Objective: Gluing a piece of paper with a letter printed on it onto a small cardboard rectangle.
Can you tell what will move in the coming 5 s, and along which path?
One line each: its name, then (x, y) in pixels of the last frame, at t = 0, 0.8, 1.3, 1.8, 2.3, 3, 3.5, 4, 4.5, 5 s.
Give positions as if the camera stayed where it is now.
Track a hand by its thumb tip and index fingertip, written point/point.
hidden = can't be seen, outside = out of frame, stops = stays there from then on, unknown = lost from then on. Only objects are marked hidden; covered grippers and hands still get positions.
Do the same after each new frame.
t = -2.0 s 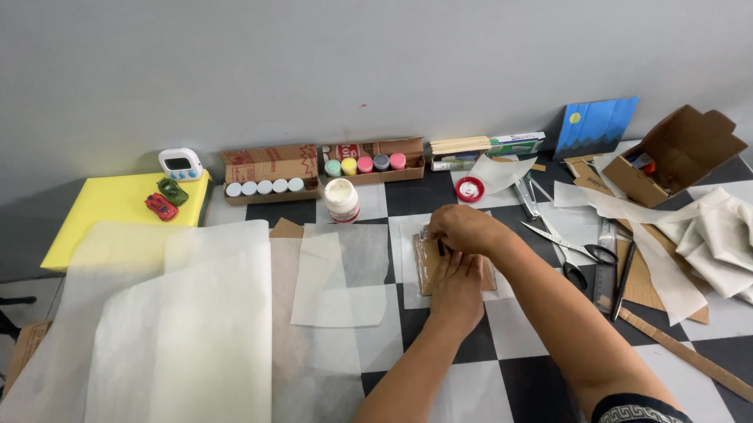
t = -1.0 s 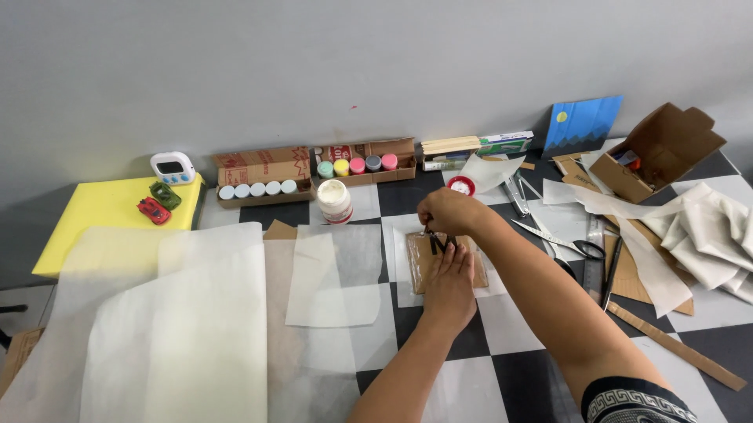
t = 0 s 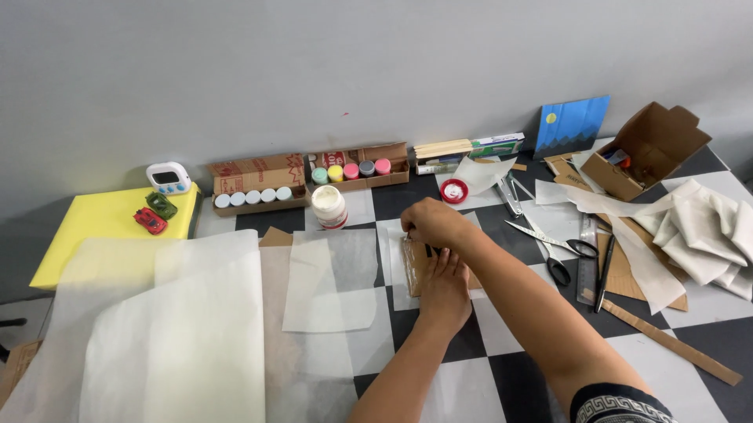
cardboard rectangle with letter M: (440, 264) (442, 262) (419, 266) (441, 261) (441, 261) (444, 262) (446, 272) stops
small translucent white wrapping sheet: (441, 263) (444, 261) (410, 267) (445, 259) (442, 261) (445, 262) (446, 273) stops
small brown glue spreader strip: (409, 234) (399, 193) (326, 201) (420, 199) (494, 283) (464, 296) (490, 263) (487, 292) (491, 244) (488, 262)
left hand: (458, 288)/(463, 258) (460, 286)/(466, 256) (474, 281)/(472, 264) (459, 279)/(464, 257) (462, 270)/(463, 260) (452, 271)/(458, 258) stops
right hand: (414, 234)/(408, 233) (410, 192)/(399, 192) (330, 198)/(321, 198) (432, 189)/(427, 184) (504, 292)/(496, 286) (467, 307)/(462, 308) (500, 277)/(493, 273) (493, 297)/(485, 289) (495, 239)/(493, 235) (499, 254)/(495, 251)

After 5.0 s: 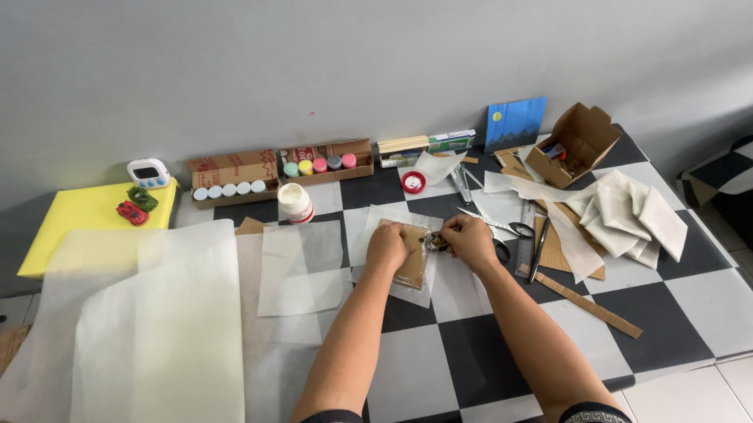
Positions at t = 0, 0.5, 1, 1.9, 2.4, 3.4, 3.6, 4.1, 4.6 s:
small brown glue spreader strip: (437, 241) (427, 278) (436, 244) (445, 230) (428, 263) (438, 242) (440, 226) (429, 228) (428, 226)
right hand: (445, 234)/(442, 232) (434, 273)/(432, 270) (438, 242)/(439, 238) (453, 225)/(451, 222) (435, 255)/(433, 254) (441, 234)/(442, 231) (443, 220)/(443, 217) (432, 225)/(431, 223) (431, 225)/(428, 223)

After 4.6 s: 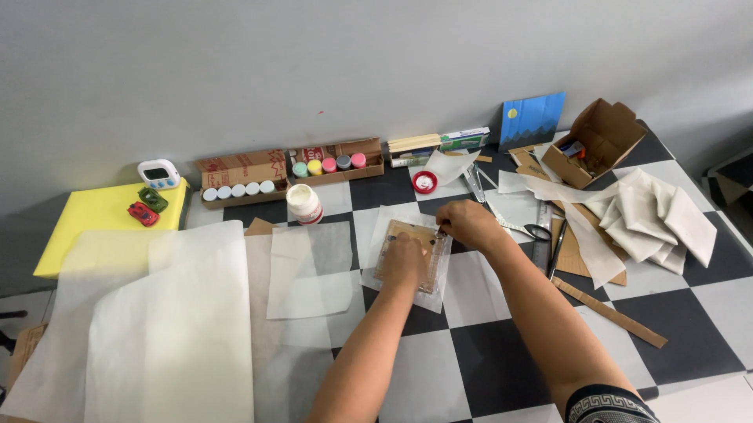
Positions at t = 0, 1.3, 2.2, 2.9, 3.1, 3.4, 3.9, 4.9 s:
cardboard rectangle with letter M: (412, 255) (403, 255) (406, 254) (392, 262) (406, 252) stops
small translucent white wrapping sheet: (411, 256) (403, 257) (406, 255) (395, 265) (407, 256) stops
small brown glue spreader strip: (441, 228) (407, 224) (414, 199) (302, 198) stops
left hand: (422, 253)/(418, 253) (420, 253)/(420, 257) (422, 263)/(418, 271) (420, 259)/(418, 259) (426, 261)/(420, 265) (424, 265)/(422, 271) (413, 270)/(416, 278) (412, 265)/(414, 276)
right hand: (444, 227)/(441, 225) (415, 225)/(414, 230) (418, 208)/(413, 194) (307, 203)/(287, 185) (370, 175)/(362, 168) (428, 215)/(423, 208) (461, 279)/(454, 275) (430, 224)/(423, 220)

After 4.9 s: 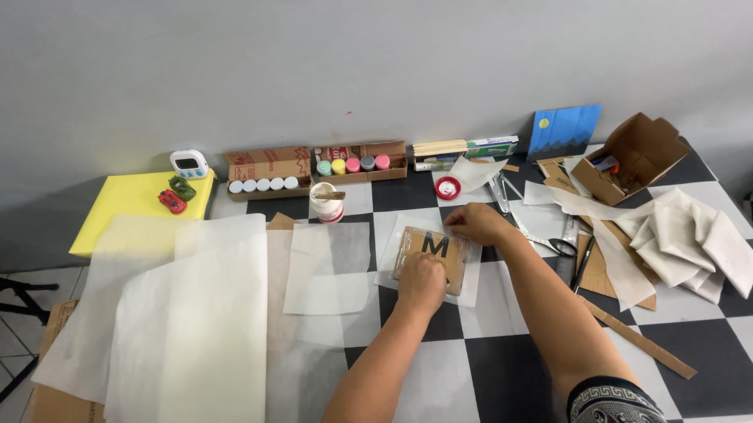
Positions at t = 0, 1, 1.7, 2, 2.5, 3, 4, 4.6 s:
left hand: (433, 271)/(434, 282) (434, 260)/(438, 242) (447, 268)/(446, 267) (444, 268)/(438, 279) (446, 267)/(439, 276) (449, 265)/(440, 271) (388, 257)/(378, 254) (393, 257)/(392, 256)
right hand: (453, 231)/(446, 226) (467, 251)/(459, 256) (466, 275)/(458, 280) (466, 253)/(447, 245) (468, 259)/(445, 244) (473, 300)/(453, 290) (446, 288)/(447, 262) (446, 289)/(447, 263)

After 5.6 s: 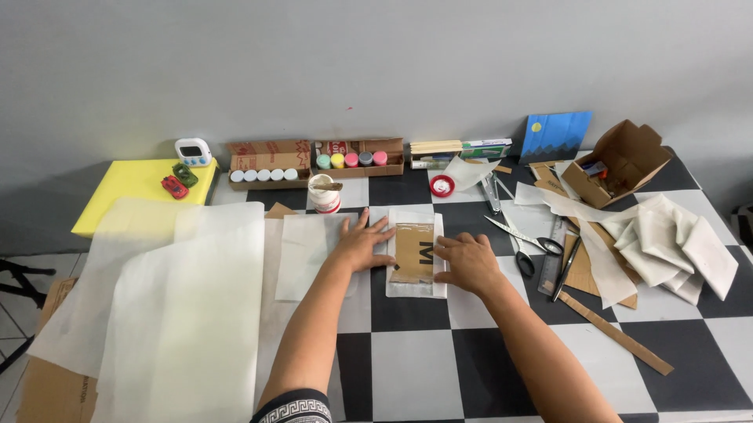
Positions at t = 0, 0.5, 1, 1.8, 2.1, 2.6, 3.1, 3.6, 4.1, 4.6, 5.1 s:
left hand: (396, 261)/(394, 231) (400, 273)/(395, 223) (402, 271)/(395, 231) (402, 294)/(393, 228) (402, 293)/(388, 225) (402, 296)/(388, 223) (402, 255)/(390, 226) (427, 275)/(394, 233) (429, 277)/(402, 234) (441, 305)/(434, 275) (442, 316)/(428, 273)
right hand: (434, 279)/(434, 251) (434, 280)/(433, 249) (438, 279)/(434, 248) (438, 281)/(435, 250) (437, 280)/(436, 249) (438, 280)/(434, 250) (438, 261)/(437, 250) (444, 286)/(433, 291) (454, 280)/(452, 290) (445, 278)/(443, 284) (444, 283)/(439, 290)

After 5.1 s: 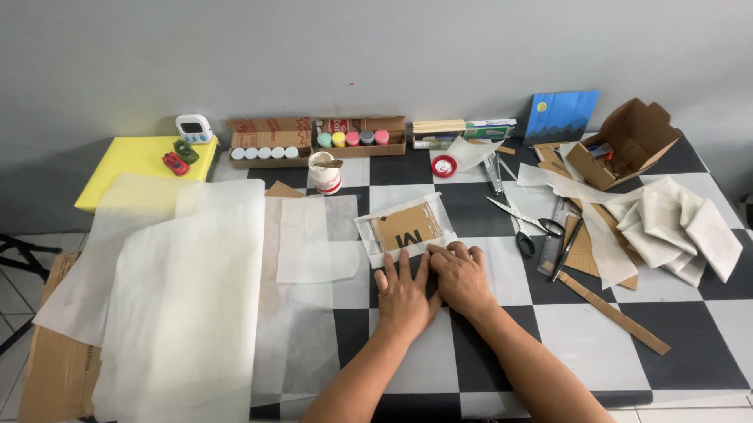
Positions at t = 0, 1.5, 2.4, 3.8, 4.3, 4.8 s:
left hand: (440, 296)/(427, 254) (374, 209)/(391, 196) (374, 209)/(386, 203) (371, 207)/(379, 201) (410, 213)/(407, 196) (442, 224)/(432, 206)
right hand: (443, 265)/(438, 271) (414, 222)/(408, 204) (413, 220)/(405, 203) (407, 218)/(398, 195) (484, 210)/(483, 203) (561, 220)/(560, 217)

